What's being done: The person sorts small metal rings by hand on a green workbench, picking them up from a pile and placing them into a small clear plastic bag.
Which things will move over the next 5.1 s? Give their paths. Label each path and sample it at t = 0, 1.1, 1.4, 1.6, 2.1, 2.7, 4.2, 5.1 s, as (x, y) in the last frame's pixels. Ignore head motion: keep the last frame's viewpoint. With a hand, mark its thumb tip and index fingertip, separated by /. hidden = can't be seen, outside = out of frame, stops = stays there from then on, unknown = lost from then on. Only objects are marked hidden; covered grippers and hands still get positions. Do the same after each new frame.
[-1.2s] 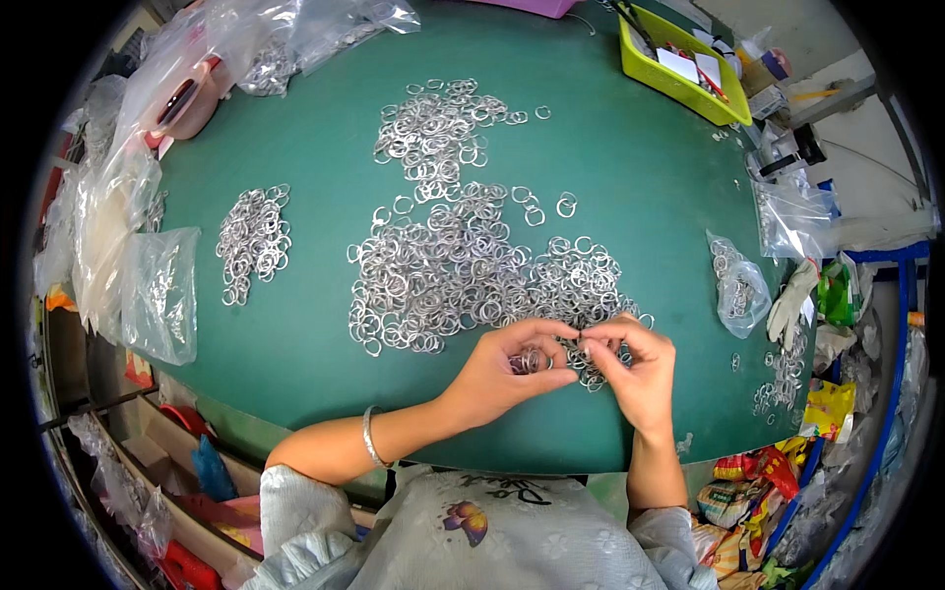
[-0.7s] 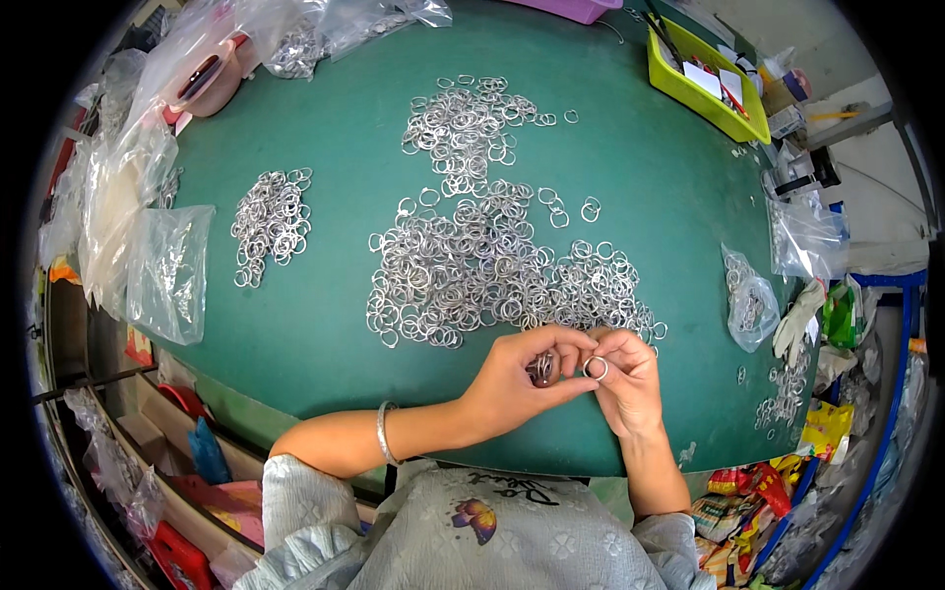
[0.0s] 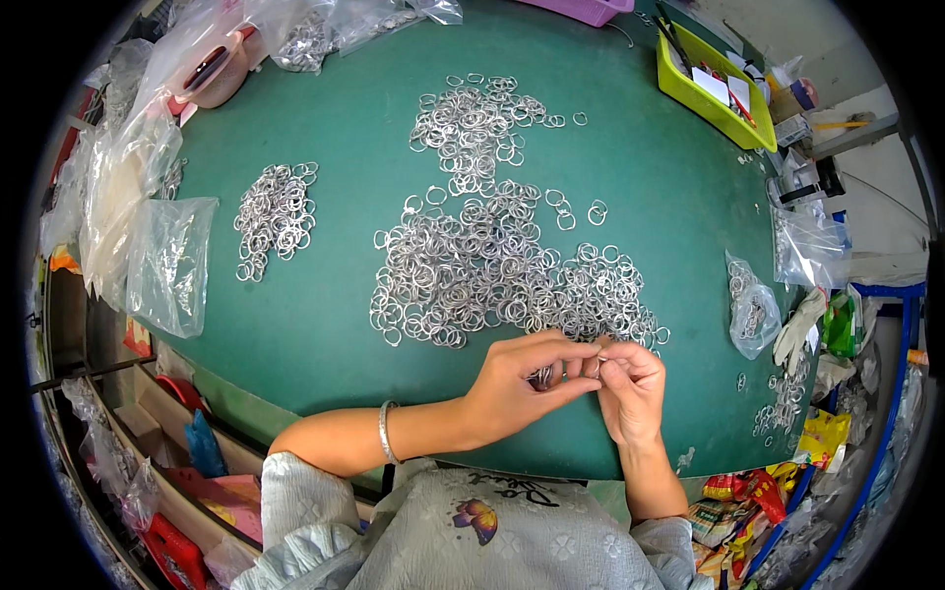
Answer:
bunch of silver metal rings: (542, 378) (540, 379) (538, 383) (542, 378) (550, 357) (552, 365) (550, 369) (543, 362)
small silver metal ring: hidden (633, 322) (636, 322) (628, 324) (597, 360) (598, 367) (643, 352) (712, 384)
left hand: (588, 385)/(598, 349) (574, 351)/(590, 360) (577, 348)/(596, 361) (575, 344)/(596, 359) (587, 375)/(599, 349) (588, 385)/(598, 364) (583, 382)/(601, 364) (571, 370)/(588, 363)
right hand: (600, 368)/(600, 356) (634, 324)/(639, 310) (635, 330)/(640, 319) (627, 336)/(631, 324) (604, 365)/(605, 355) (602, 363)/(608, 355) (639, 351)/(647, 345) (720, 386)/(722, 384)

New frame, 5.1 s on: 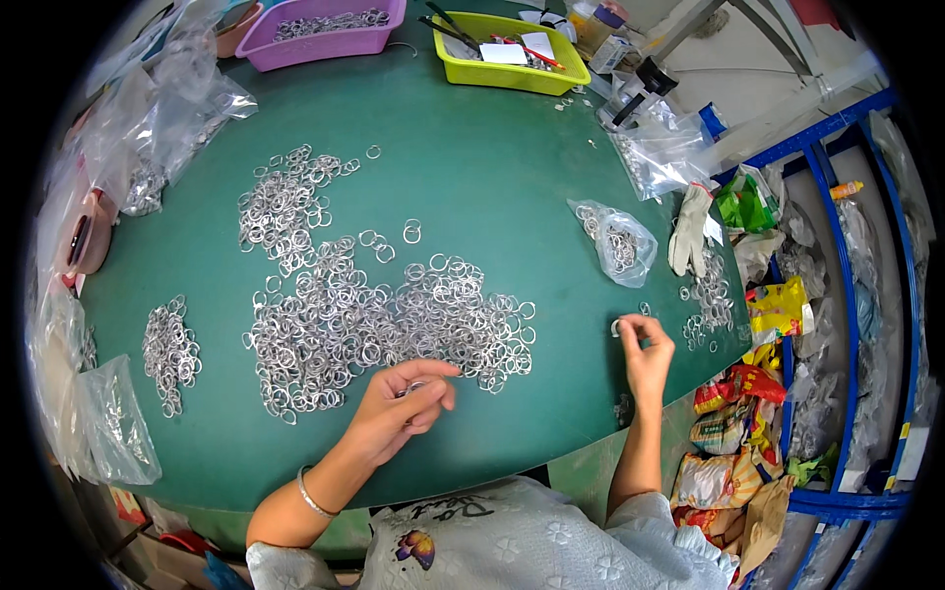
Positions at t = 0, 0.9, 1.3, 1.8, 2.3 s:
small silver metal ring: (616, 327) (634, 325) (577, 352) hidden hidden
left hand: (440, 385)/(456, 371) (433, 376)/(448, 368) (435, 380)/(452, 369) (443, 379)/(458, 369) (441, 379)/(455, 392)
right hand: (624, 325)/(626, 323) (641, 326)/(642, 319) (586, 348)/(588, 326) (635, 269)/(636, 260) (539, 313)/(540, 301)

